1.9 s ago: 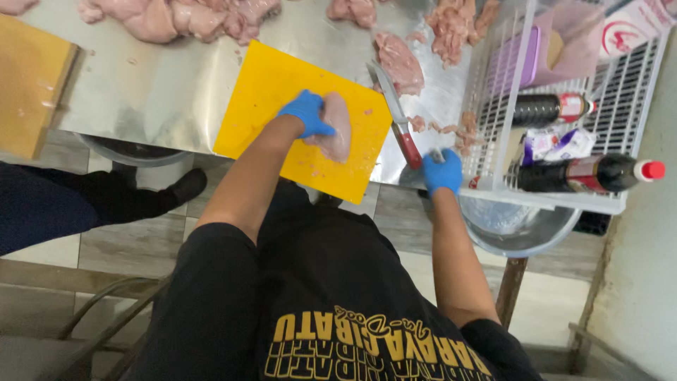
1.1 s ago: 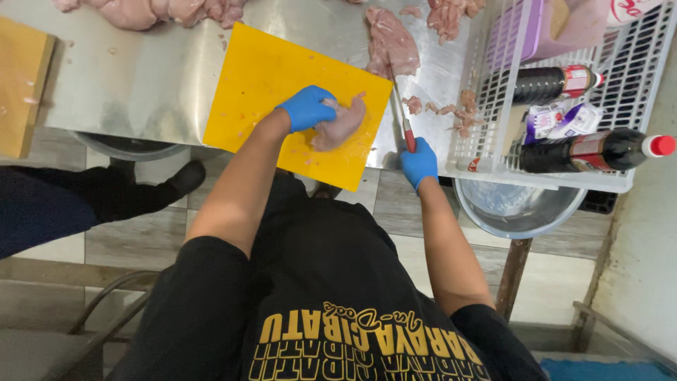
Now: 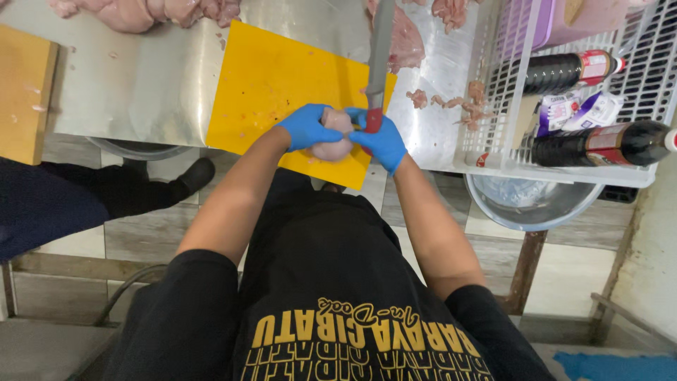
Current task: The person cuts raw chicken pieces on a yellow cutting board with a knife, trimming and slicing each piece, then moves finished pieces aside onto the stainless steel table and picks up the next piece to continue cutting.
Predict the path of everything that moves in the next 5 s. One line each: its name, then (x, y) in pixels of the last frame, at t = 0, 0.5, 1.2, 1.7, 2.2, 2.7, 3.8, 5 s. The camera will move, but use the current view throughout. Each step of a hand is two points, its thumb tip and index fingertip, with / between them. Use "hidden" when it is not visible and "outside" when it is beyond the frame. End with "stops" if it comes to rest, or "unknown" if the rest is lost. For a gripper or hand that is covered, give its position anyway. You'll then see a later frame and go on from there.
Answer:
red-handled knife: (378, 72) (385, 103) (356, 142) (356, 130) (352, 146) (341, 131) (321, 137) (319, 134)
raw chicken breast: (333, 134) (334, 125) (357, 97) (358, 98) (356, 99) (353, 100) (347, 103) (344, 103)
left hand: (341, 137)/(342, 121) (348, 121)/(355, 114) (337, 125)/(333, 111) (335, 123)/(333, 115) (331, 125)/(328, 116) (326, 127)/(323, 118) (313, 130)/(310, 118) (282, 121)/(276, 118)
right hand: (351, 137)/(351, 116) (344, 140)/(347, 141) (361, 187)/(365, 187) (357, 169)/(363, 169) (355, 186)/(361, 182) (343, 171)/(350, 170) (326, 173)/(334, 177) (336, 183)/(344, 175)

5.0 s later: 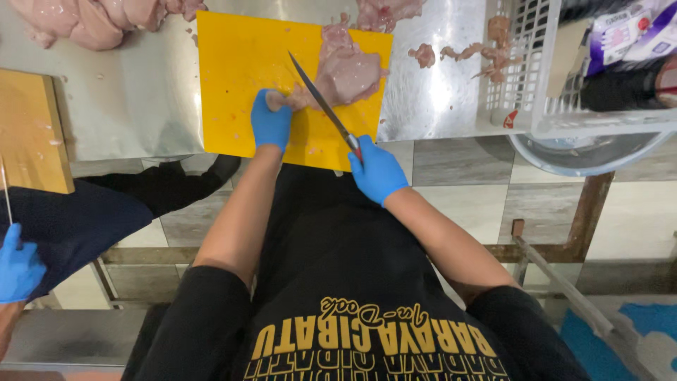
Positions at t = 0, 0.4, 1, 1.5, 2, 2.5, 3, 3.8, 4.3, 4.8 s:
red-handled knife: (328, 108) (332, 123) (323, 114) (330, 122) (364, 106) (353, 86) (348, 84) (343, 81) (357, 137) (385, 157)
raw chicken breast: (347, 70) (349, 71) (346, 70) (350, 70) (350, 70) (361, 72) (360, 72) (359, 72) (356, 77) (357, 67)
raw chicken strip: (286, 101) (284, 108) (285, 117) (265, 114) hidden hidden hidden hidden hidden hidden
left hand: (288, 100)/(280, 98) (283, 107)/(276, 104) (277, 121)/(268, 111) (245, 107)/(250, 105) (314, 74)/(309, 76) (340, 86)/(334, 88) (340, 86)/(335, 89) (337, 84)/(333, 86) (335, 83)/(330, 87) (340, 101)/(336, 80)
right hand: (353, 158)/(361, 148) (360, 162)/(367, 153) (349, 154)/(357, 146) (357, 157)/(363, 147) (376, 147)/(383, 153) (362, 129)/(370, 130) (358, 125)/(369, 125) (352, 124)/(362, 126) (371, 168)/(383, 170) (400, 187)/(412, 197)

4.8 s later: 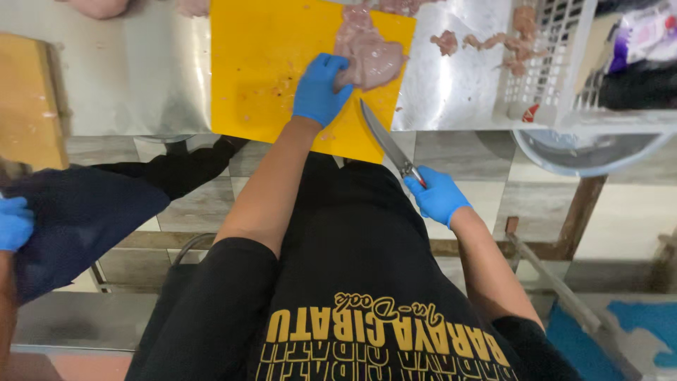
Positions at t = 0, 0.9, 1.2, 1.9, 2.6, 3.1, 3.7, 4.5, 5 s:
red-handled knife: (391, 148) (355, 97) (362, 106) (360, 118) (375, 112) (338, 83) (381, 86) (374, 59) (378, 83)
raw chicken slice: hidden hidden hidden hidden (299, 62) (296, 78) hidden hidden hidden
left hand: (349, 88)/(346, 66) (318, 66)/(318, 71) (332, 70)/(325, 73) (333, 77)/(325, 78) (304, 65)/(306, 51) (296, 84)/(297, 66) (279, 7)/(273, 7) (369, 68)/(359, 60) (364, 67)/(358, 61)
right hand: (405, 179)/(416, 190) (361, 141)/(369, 144) (370, 138)/(372, 146) (370, 145)/(382, 144) (387, 158)/(396, 152) (357, 129)/(367, 123) (391, 132)/(396, 135) (380, 111)/(390, 117) (380, 129)/(391, 134)

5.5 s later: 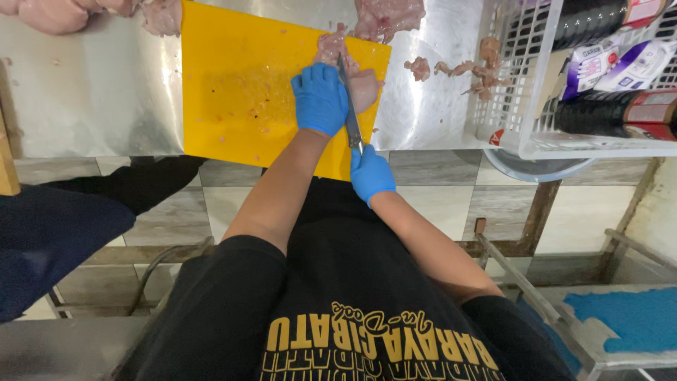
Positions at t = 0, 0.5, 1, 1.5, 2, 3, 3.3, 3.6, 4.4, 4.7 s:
red-handled knife: (351, 111) (343, 122) (343, 140) (366, 163) (356, 113) (303, 76) (319, 103) (330, 120) (399, 117) (385, 107)
raw chicken breast: (354, 79) (349, 81) (337, 77) (333, 79) (322, 74) (333, 76) (338, 87) (338, 87) (346, 91) (336, 80)
raw chicken slice: hidden hidden hidden hidden hidden (295, 81) (290, 88) (228, 4) hidden hidden
left hand: (340, 84)/(333, 77) (332, 81)/(326, 76) (321, 77)/(316, 70) (323, 88)/(308, 70) (283, 66)/(292, 64) (303, 87)/(297, 86) (285, 68)/(289, 68) outside (340, 95)/(333, 90) (304, 103)/(297, 90)
right hand: (354, 150)/(365, 153) (348, 150)/(359, 151) (359, 172)/(370, 176) (385, 192)/(392, 199) (364, 160)/(368, 160) (327, 120)/(336, 112) (341, 142)/(349, 136) (350, 157)/(358, 148) (392, 160)/(394, 163) (385, 153)/(389, 149)

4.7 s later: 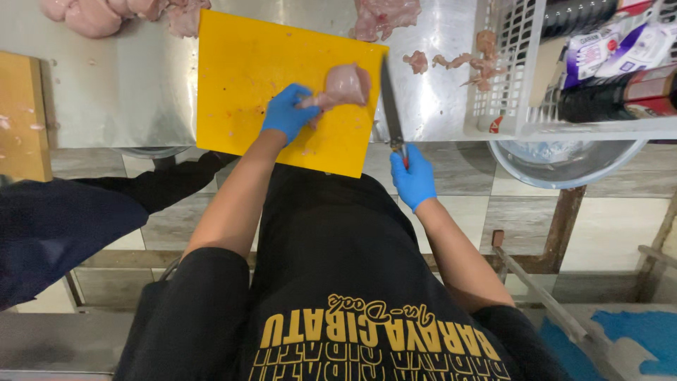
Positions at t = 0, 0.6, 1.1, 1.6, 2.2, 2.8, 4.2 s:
red-handled knife: (392, 111) (357, 116) (353, 128) (386, 161) (382, 150) (384, 124) (302, 108)
raw chicken breast: (345, 87) (359, 84) (351, 89) (352, 92) (331, 108) (318, 97) (305, 105)
left hand: (315, 109)/(308, 97) (337, 106)/(329, 96) (311, 91)/(306, 90) (354, 73)/(342, 44) (335, 99)/(329, 98) (302, 92)/(302, 79) (299, 115)/(286, 113)
right hand: (392, 156)/(396, 152) (377, 155)/(388, 151) (373, 166)/(382, 163) (401, 191)/(410, 190) (393, 183)/(404, 181) (387, 167)/(394, 170) (334, 138)/(340, 133)

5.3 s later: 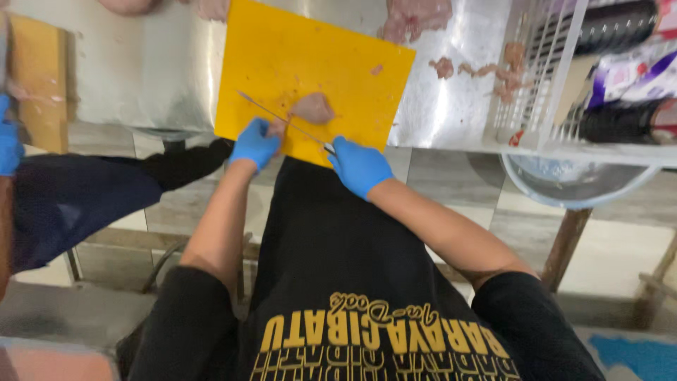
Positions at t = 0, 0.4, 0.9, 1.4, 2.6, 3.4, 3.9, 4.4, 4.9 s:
red-handled knife: (289, 123) (337, 132) (416, 149) (407, 138) (362, 100) (355, 131) (346, 113) (355, 141) (341, 120)
raw chicken breast: (313, 108) (313, 108) (319, 116) (361, 105) (353, 104) (358, 104) (345, 103) (353, 104) (349, 99)
small raw chicken piece: (276, 130) (269, 84) hidden hidden hidden hidden hidden hidden hidden
left hand: (282, 130)/(269, 135) (249, 99)/(251, 80) (318, 121)/(315, 115) (357, 110)/(347, 96) (347, 91)/(339, 95) (346, 91)/(338, 93) (313, 80)/(309, 90) (347, 98)/(332, 99) (340, 100)/(325, 100)
right hand: (332, 159)/(341, 151) (365, 161)/(374, 154) (424, 186)/(431, 187) (410, 177)/(416, 176) (362, 143)/(371, 139) (356, 165)/(363, 166) (349, 150)/(353, 152) (362, 169)/(363, 163) (343, 149)/(345, 155)

